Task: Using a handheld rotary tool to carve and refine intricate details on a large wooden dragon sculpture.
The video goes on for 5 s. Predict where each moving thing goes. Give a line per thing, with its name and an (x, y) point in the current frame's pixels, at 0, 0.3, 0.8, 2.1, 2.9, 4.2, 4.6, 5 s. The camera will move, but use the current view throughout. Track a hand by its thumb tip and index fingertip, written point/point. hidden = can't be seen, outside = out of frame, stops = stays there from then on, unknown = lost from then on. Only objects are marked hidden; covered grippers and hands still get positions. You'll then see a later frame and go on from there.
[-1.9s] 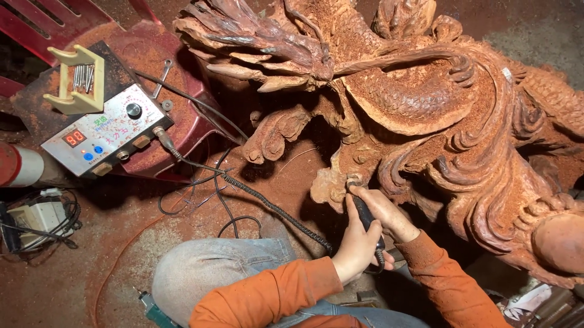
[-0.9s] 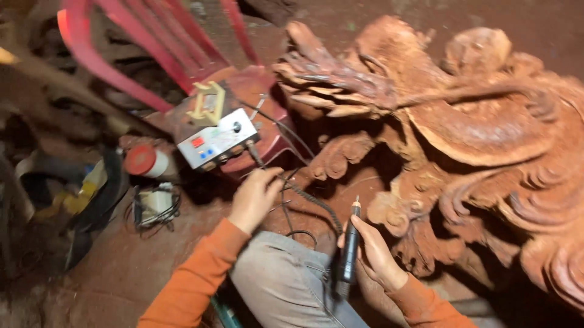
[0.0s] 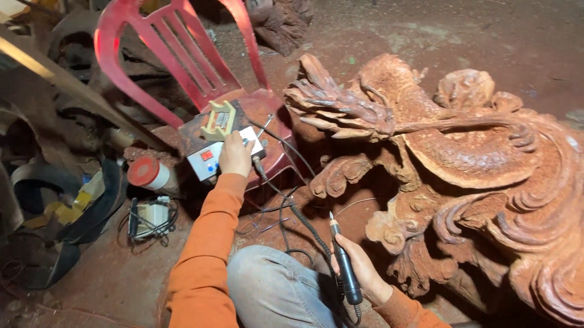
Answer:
black rotary tool handpiece: (345, 264) (345, 263) (347, 265) (369, 270) (415, 267) (397, 277) (415, 322) (385, 283)
small metal carving bit: (331, 215) (332, 215) (334, 216) (360, 218) (461, 226) (420, 275) (442, 306) (397, 261)
left hand: (247, 139)/(245, 133) (247, 142)/(244, 137) (249, 142)/(239, 142) (218, 112)/(212, 116) (384, 268)/(396, 267) (384, 282)/(378, 282) outside/(396, 309) (392, 271)/(394, 255)
right hand: (345, 233)/(336, 248) (345, 234)/(335, 249) (342, 237)/(334, 252) (367, 241)/(356, 254) (435, 250)/(424, 243) (382, 268)/(382, 284) (392, 303)/(399, 322) (368, 273)/(372, 288)

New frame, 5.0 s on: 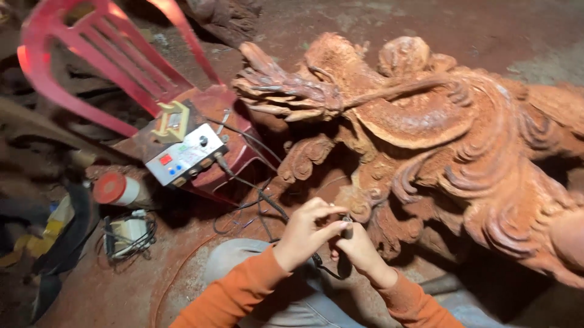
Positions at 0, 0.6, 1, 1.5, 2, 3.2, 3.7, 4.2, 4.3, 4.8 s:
black rotary tool handpiece: (346, 241) (329, 265) (336, 260) (351, 245) (353, 248) hidden hidden (384, 214) (399, 213) (371, 252)
black speed control knob: (203, 140) (203, 140) (203, 140) (203, 140) (203, 140) (203, 140) (203, 140) (203, 140) (203, 140) (220, 139)
small metal carving bit: hidden hidden hidden (337, 200) (353, 224) hidden hidden (409, 162) (427, 163) (403, 210)
left hand: (344, 226)/(345, 211) (180, 102)/(178, 108) (166, 110)/(160, 116) (333, 201)/(336, 188) (350, 214)/(348, 202) (320, 168)/(324, 176) (299, 182)/(302, 181) (330, 206)/(330, 204) (300, 183)/(298, 185) (221, 145)/(221, 134)
right hand: (329, 235)/(335, 247) (309, 265)/(325, 274) (313, 261)/(334, 268) (332, 238)/(341, 250) (341, 243)/(341, 247) unknown

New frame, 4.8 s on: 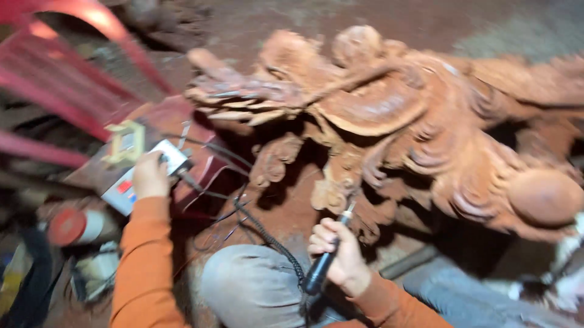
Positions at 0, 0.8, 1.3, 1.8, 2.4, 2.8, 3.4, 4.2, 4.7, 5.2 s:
black rotary tool handpiece: (327, 252) (332, 259) (308, 246) (309, 222) (310, 219) (322, 205) (331, 201) stops
black speed control knob: (163, 159) (173, 147) (161, 151) stops
small metal carving bit: (353, 203) (358, 215) (332, 208) (330, 202) (331, 199) (342, 187) (348, 181) stops
left hand: (165, 165)/(163, 153) (185, 147)/(178, 137) (300, 218)/(293, 197) (311, 227)/(317, 204) (314, 222)/(317, 203) (324, 207)/(327, 192) (338, 199)/(334, 194) (336, 200)/(332, 196) (339, 199)/(335, 189) (335, 205)/(333, 193)
right hand: (330, 223)/(336, 230) (334, 229)/(338, 237) (326, 214)/(314, 226) (317, 209)/(303, 218) (318, 205)/(303, 212) (329, 193)/(312, 200) (337, 192)/(329, 210) stops

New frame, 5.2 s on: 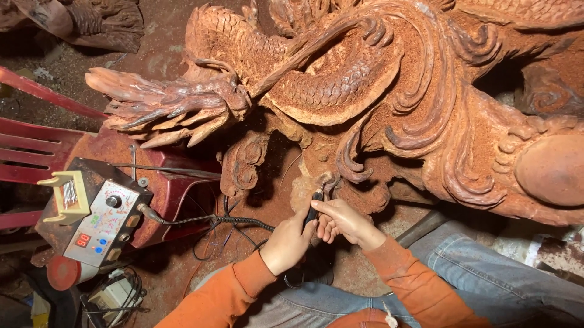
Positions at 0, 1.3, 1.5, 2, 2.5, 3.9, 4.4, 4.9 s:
right hand: (316, 203)/(316, 222) (315, 198)/(312, 215) (315, 197)/(312, 215) (314, 198)/(312, 212) (312, 196)/(310, 210) (310, 199)/(311, 212) (311, 196)/(311, 210) (314, 196)/(326, 216)

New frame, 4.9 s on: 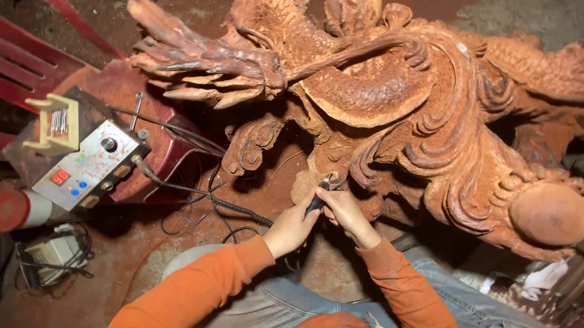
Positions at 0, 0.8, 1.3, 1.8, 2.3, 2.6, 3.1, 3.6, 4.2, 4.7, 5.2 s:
black rotary tool handpiece: (315, 203) (322, 205) (349, 210) (350, 210) (350, 209) (351, 211) (350, 210) (368, 215) (364, 200) (377, 196) (377, 195)
left hand: (316, 211)/(311, 194) (321, 210)/(312, 193) (353, 212)/(328, 190) (354, 212)/(329, 191) (354, 212)/(330, 189) (352, 213)/(328, 192) (352, 214)/(328, 193) (365, 209)/(345, 194) (386, 213)/(375, 185) (398, 208)/(397, 183) (396, 207)/(399, 184)
right hand: (318, 186)/(323, 208) (320, 187)/(325, 200) (336, 187)/(342, 201) (337, 187)/(341, 200) (339, 186)/(343, 199) (337, 187)/(344, 204) (336, 188)/(342, 202) (344, 186)/(349, 199) (346, 188)/(364, 192) (350, 183)/(369, 190) (352, 179)/(373, 186)

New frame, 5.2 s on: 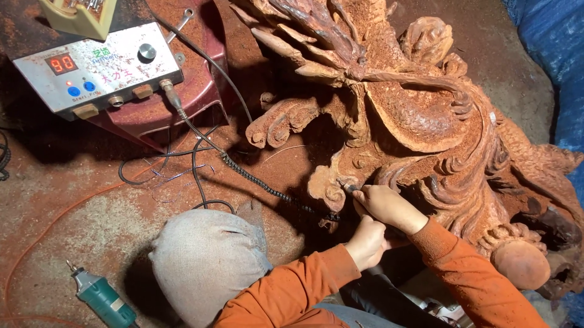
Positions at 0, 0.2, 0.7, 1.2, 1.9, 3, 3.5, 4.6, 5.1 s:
left hand: (384, 230)/(389, 212) (388, 228)/(375, 207) (384, 227)/(374, 205) (382, 223)/(373, 202) (383, 222)/(375, 203) (387, 220)/(372, 204) (388, 219)/(374, 205) (392, 219)/(378, 202) (388, 222)/(377, 203)
right hand: (355, 193)/(368, 205) (353, 188)/(365, 202) (353, 186)/(365, 200) stops

